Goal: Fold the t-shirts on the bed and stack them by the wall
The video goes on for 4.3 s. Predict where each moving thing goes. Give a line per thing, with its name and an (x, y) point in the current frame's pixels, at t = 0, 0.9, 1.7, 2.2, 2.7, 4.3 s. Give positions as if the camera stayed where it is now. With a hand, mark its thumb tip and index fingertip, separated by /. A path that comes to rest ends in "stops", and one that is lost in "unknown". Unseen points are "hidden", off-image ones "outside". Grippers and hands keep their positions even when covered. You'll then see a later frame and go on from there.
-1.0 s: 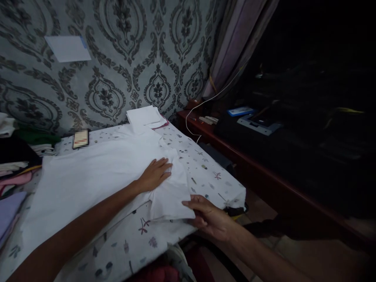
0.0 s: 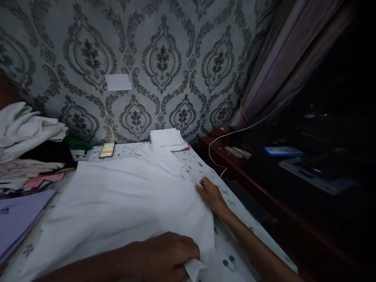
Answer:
white t-shirt: (132, 200) (148, 191) (134, 194) (136, 197) (136, 194) (138, 190)
left hand: (190, 279)/(198, 276) (162, 143)/(163, 141) (167, 200)/(170, 189) (154, 235)/(163, 217) (119, 246)/(130, 223) unknown
right hand: (197, 185)/(199, 187) (199, 182)/(200, 184) (203, 203)/(210, 193) (201, 275)/(198, 271) (169, 231)/(167, 226) (115, 165)/(114, 162)

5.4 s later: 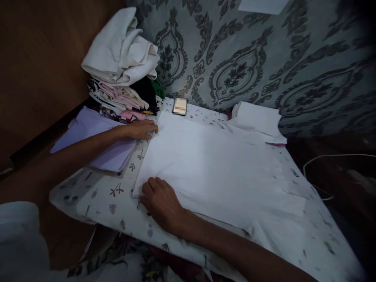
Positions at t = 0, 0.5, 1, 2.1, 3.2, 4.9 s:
white t-shirt: (214, 168) (220, 176) (227, 175) (209, 167) (212, 163) (203, 181)
left hand: (149, 137)/(156, 134) (174, 165)/(185, 166) (164, 185)/(162, 190) (183, 131)/(183, 124) (212, 137)/(214, 134) (176, 127)/(171, 129)
right hand: (145, 199)/(143, 196) (157, 198)/(153, 197) (219, 230)/(206, 222) (256, 152)/(249, 149) (260, 117)/(268, 116) (283, 157)/(285, 163)

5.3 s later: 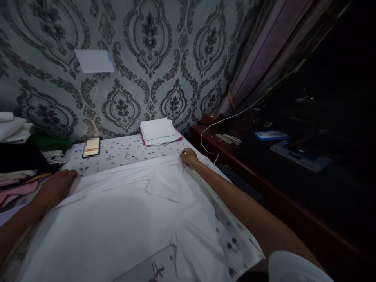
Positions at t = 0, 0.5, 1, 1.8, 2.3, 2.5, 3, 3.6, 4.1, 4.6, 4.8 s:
white t-shirt: (129, 211) (130, 214) (130, 218) (136, 214) (138, 212) (141, 211) (137, 211) (127, 214) (135, 208) stops
left hand: (71, 176)/(76, 178) (81, 190)/(86, 186) (65, 201)/(75, 198) (72, 216)/(78, 219) (118, 225)/(130, 209) (140, 196)/(141, 189) (105, 190)/(105, 182) (50, 205)/(47, 190) (86, 190)/(83, 178) stops
right hand: (182, 157)/(181, 155) (179, 155)/(175, 152) (178, 191)/(174, 195) (136, 181)/(135, 176) (133, 183)/(131, 187) (132, 178)/(128, 181) (133, 184)/(128, 187) (135, 179)/(131, 178) (181, 153)/(179, 151) (182, 151)/(181, 154) (182, 152)/(180, 154)

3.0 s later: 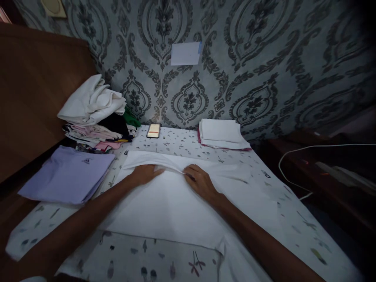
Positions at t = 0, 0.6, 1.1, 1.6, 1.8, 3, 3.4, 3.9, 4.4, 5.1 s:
white t-shirt: (185, 200) (176, 198) (180, 197) (178, 196) (180, 198) (177, 199) (178, 197) (179, 199) (184, 200) (183, 197)
left hand: (163, 169)/(161, 162) (128, 162)/(127, 151) (147, 162)/(145, 153) (148, 162)/(144, 152) (148, 162)/(144, 153) (148, 161)/(144, 152) (177, 177)/(180, 166) (188, 179)/(194, 174) (194, 180)/(198, 177) (133, 145)/(133, 144)
right hand: (187, 175)/(181, 175) (191, 171)/(186, 168) (249, 165)/(245, 162) (249, 164)/(246, 166) (248, 165)/(244, 166) (213, 192)/(213, 196) (220, 168)/(219, 164) (230, 171)/(225, 165) (208, 173)/(207, 177) (236, 167)/(238, 163)

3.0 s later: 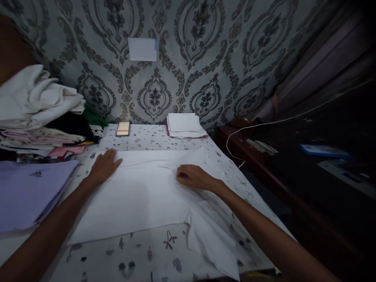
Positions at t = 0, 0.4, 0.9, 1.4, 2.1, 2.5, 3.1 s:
white t-shirt: (152, 190) (153, 188) (153, 189) (157, 189) (159, 187) (154, 188) (158, 187)
left hand: (120, 159)/(115, 151) (150, 169)/(152, 159) (159, 169)/(165, 164) (164, 169)/(167, 166) (100, 146)/(101, 145) (98, 161)/(100, 159) (92, 163)/(96, 159)
right hand: (180, 176)/(180, 179) (185, 155)/(185, 152) (193, 156)/(189, 151) (175, 161)/(175, 164) (198, 152)/(199, 148) (206, 151)/(205, 157) (203, 148)/(202, 149)

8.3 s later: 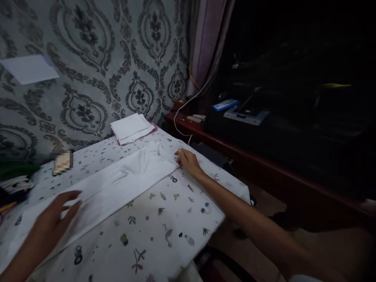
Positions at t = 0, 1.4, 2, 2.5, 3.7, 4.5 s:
right hand: (178, 150)/(174, 156) (175, 158)/(173, 160) (177, 166)/(171, 161) (177, 164)/(174, 160) (182, 163)/(180, 166) (178, 165)/(175, 163)

